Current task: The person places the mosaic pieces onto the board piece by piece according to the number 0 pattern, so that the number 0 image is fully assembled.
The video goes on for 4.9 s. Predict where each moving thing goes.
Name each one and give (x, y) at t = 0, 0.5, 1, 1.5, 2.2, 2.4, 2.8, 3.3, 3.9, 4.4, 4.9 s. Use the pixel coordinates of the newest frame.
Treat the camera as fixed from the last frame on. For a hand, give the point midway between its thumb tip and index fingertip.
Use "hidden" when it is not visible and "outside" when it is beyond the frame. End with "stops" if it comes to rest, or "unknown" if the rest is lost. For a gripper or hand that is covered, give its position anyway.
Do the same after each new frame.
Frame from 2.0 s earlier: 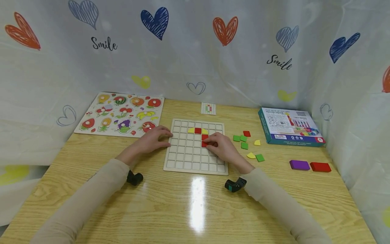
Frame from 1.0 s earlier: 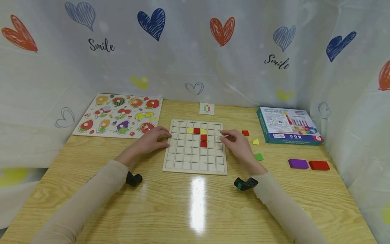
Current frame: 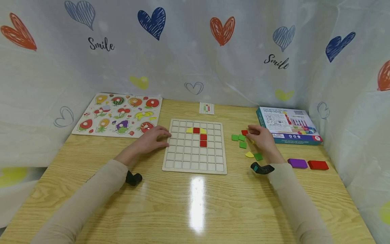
red square mosaic tile: (245, 133) (244, 130) (241, 127) (241, 127) (227, 136) (221, 143) (214, 149) (206, 150) (204, 151) stops
right hand: (246, 131) (242, 130) (241, 127) (241, 127) (227, 137) (221, 143) (212, 149) (206, 151) stops

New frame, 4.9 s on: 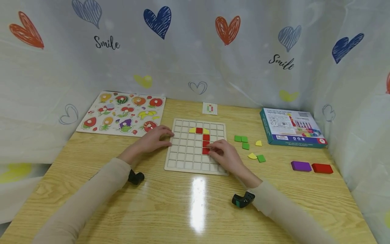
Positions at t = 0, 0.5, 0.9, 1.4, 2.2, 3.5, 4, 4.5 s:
yellow quarter-circle mosaic tile: (252, 157) (252, 156) (252, 155) (251, 155) (251, 156) (231, 159) (213, 162) (206, 159)
right hand: (207, 150) (233, 148) (246, 153) (246, 155) (249, 156) (227, 160) (210, 163) (203, 159)

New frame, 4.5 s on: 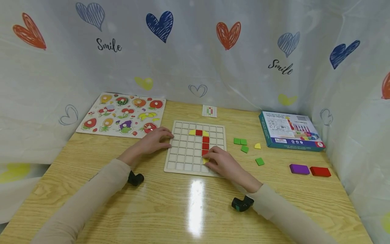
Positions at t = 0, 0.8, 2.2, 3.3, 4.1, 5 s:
green square mosaic tile: (260, 162) (260, 162) (260, 161) (248, 160) (230, 158) (200, 160)
right hand: (202, 161) (203, 161) (260, 156) (247, 160) (228, 158) (198, 160)

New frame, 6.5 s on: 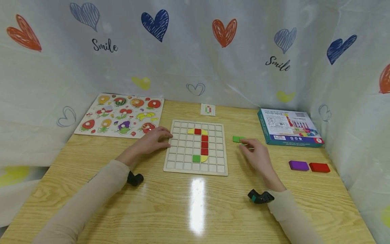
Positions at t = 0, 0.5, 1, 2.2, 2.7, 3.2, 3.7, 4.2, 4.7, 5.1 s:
yellow quarter-circle mosaic tile: (257, 144) (257, 144) (254, 143) (253, 153) (240, 153) (209, 157) (189, 157) stops
right hand: (238, 143) (257, 145) (253, 142) (251, 154) (238, 154) (206, 158) (186, 158) stops

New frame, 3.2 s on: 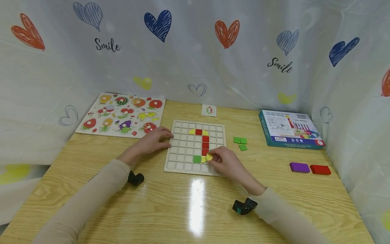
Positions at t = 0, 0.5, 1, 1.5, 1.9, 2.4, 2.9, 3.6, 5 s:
yellow quarter-circle mosaic tile: (210, 157) (190, 158) stops
right hand: (207, 159) (187, 158) (187, 158) (187, 158) (187, 158) (199, 151) (248, 146) (245, 149) (240, 146)

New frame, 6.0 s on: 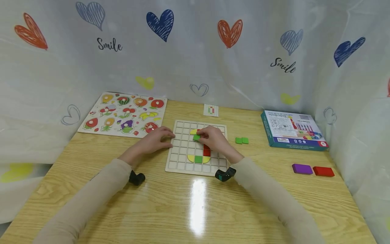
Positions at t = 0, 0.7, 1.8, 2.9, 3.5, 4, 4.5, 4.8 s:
right hand: (196, 137) (192, 138) (195, 135) (249, 146) (248, 141) (245, 141) (247, 145) (247, 145)

